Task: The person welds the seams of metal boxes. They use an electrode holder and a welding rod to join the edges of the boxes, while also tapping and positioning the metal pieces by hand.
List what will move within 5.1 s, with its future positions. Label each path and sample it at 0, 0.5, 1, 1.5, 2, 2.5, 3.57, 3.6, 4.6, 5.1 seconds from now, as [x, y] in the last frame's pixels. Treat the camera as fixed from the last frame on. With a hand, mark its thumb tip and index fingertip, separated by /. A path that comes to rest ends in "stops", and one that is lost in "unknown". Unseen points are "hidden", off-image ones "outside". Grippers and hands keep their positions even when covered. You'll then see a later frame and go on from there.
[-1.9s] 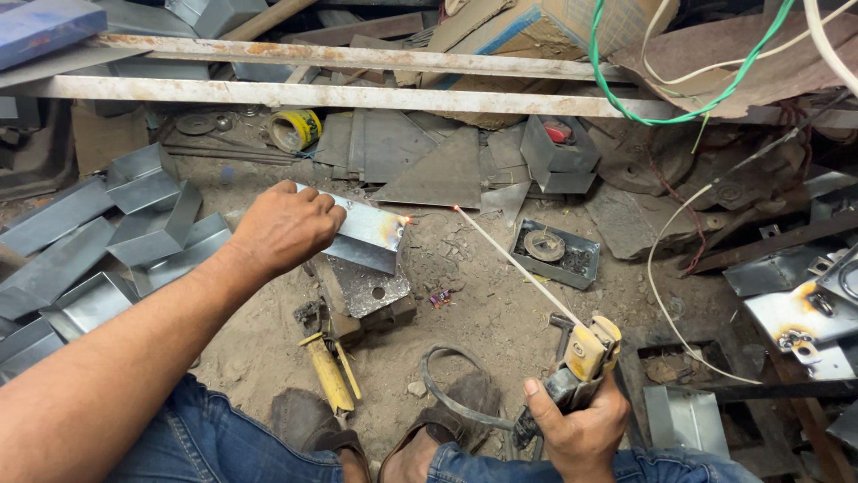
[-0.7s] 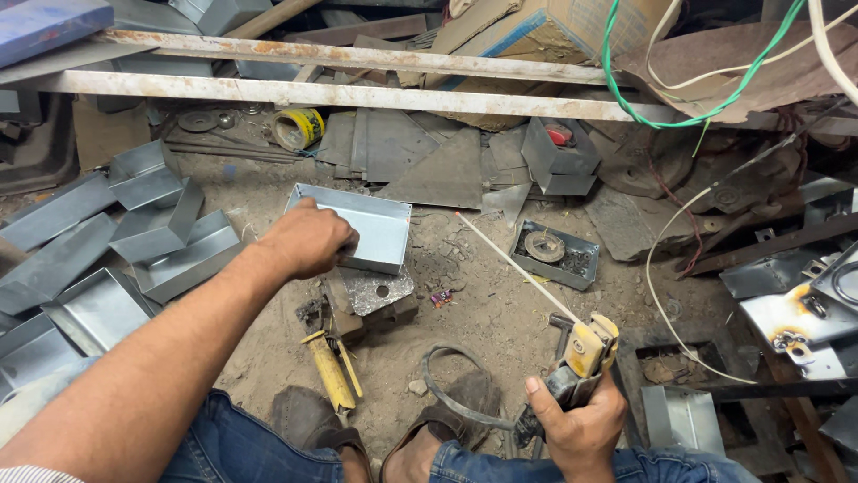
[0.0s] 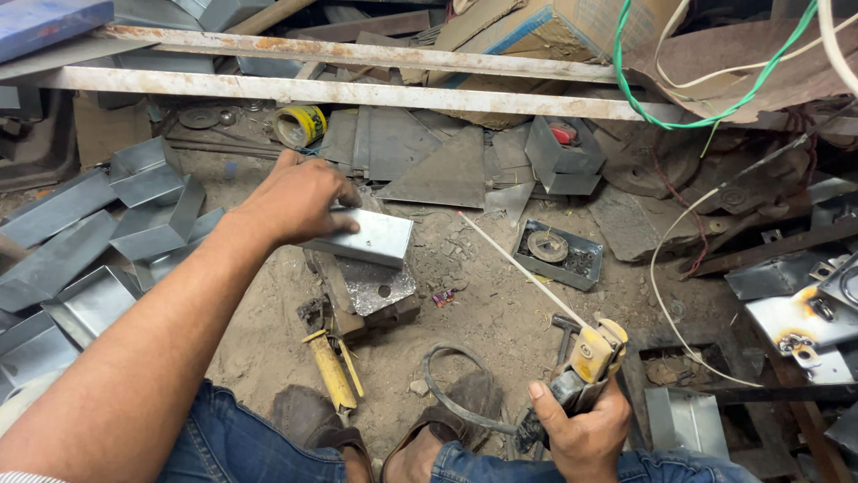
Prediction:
yellow and black electrode holder with welding rod: [586, 372] [583, 373] [573, 386] [555, 388] [559, 387] [555, 384] [571, 378] [571, 378] [554, 386] [567, 393]
left hand: [350, 233]/[351, 208] [346, 244]/[366, 200] [395, 327]/[395, 273] [470, 461]/[492, 444] [471, 463]/[492, 442] [470, 473]/[491, 444] [358, 222]/[374, 199] [358, 222]/[374, 198] [345, 248]/[362, 201] [344, 247]/[363, 202]
right hand: [535, 384]/[561, 377] [532, 386]/[560, 377] [525, 403]/[551, 384] [508, 406]/[536, 389] [514, 406]/[539, 390] [508, 402]/[536, 388] [524, 395]/[551, 380] [523, 395]/[550, 380] [510, 408]/[542, 385] [517, 410]/[544, 387]

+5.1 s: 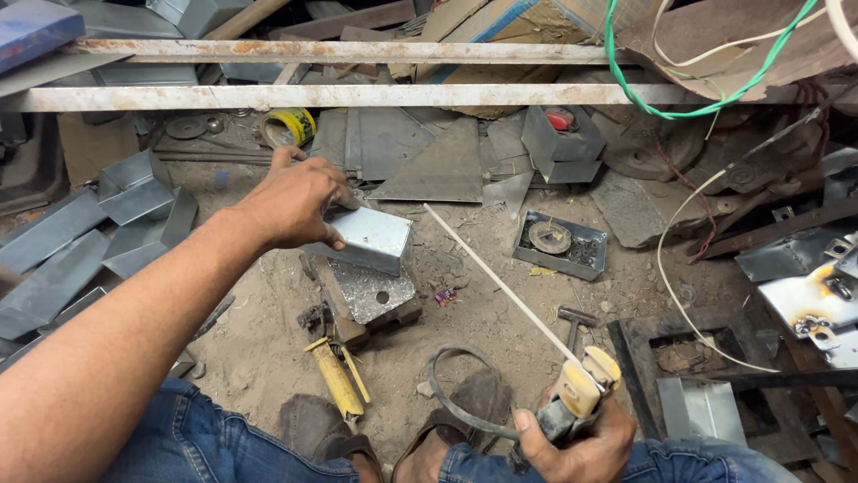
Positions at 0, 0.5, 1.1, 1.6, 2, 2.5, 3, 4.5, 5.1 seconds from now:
yellow and black electrode holder with welding rod: [575, 396] [566, 388] [560, 388] [578, 373] [554, 403] [549, 401] [552, 398] [569, 399] [560, 403]
left hand: [338, 255]/[355, 207] [339, 255]/[356, 206] [337, 254]/[355, 208] [340, 254]/[355, 204] [338, 255]/[355, 208] [338, 253]/[354, 210] [338, 255]/[355, 209] [343, 248]/[355, 200] [479, 482]/[504, 436]
right hand: [523, 416]/[551, 390] [518, 414]/[547, 391] [513, 412]/[543, 393] [531, 397]/[545, 388] [512, 419]/[549, 370] [507, 416]/[543, 368] [512, 418]/[546, 374] [526, 413]/[559, 387] [517, 425]/[548, 396]

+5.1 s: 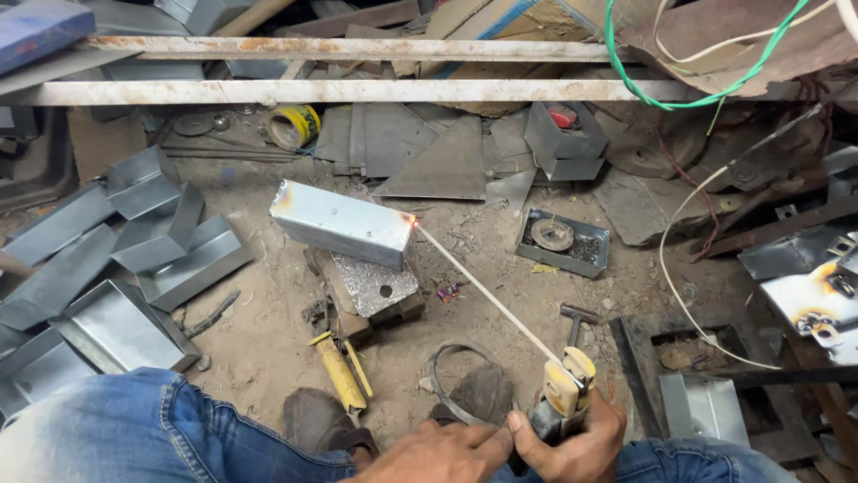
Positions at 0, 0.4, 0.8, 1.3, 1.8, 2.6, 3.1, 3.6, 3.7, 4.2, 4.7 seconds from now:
yellow and black electrode holder with welding rod: [560, 397] [558, 398] [557, 398] [579, 399] [571, 396] [563, 402] [580, 403] [571, 404] [571, 404] [570, 403] [602, 387]
left hand: [480, 475]/[505, 429] [482, 473]/[499, 442] [479, 475]/[491, 452] [489, 474]/[514, 443] [491, 475]/[511, 449] outside/[506, 459] [488, 478]/[521, 448] outside/[508, 460] outside/[506, 462] outside/[502, 467] outside/[522, 459]
right hand: [518, 419]/[549, 390] [515, 418]/[546, 394] [516, 419]/[543, 377] [530, 414]/[554, 394] [529, 421]/[550, 400] [525, 427]/[548, 393] [539, 426]/[557, 404] [532, 432]/[555, 392] [532, 431]/[556, 389] [533, 425]/[563, 367] [553, 402]/[579, 387]

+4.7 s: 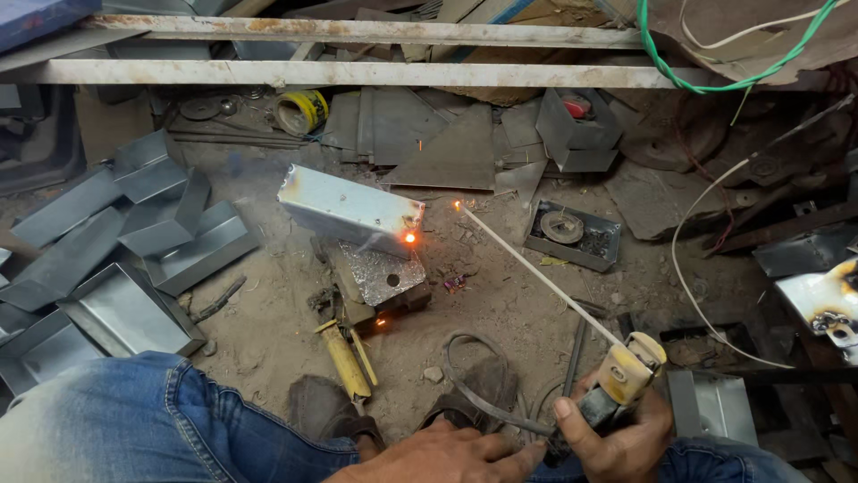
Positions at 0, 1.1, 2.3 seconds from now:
yellow and black electrode holder with welding rod: [615, 385] [585, 342] [536, 337]
left hand: outside/[532, 456] outside/[494, 473] [316, 419]/[333, 337]
right hand: [564, 399]/[591, 384] [559, 348]/[565, 348] [535, 314]/[528, 321]

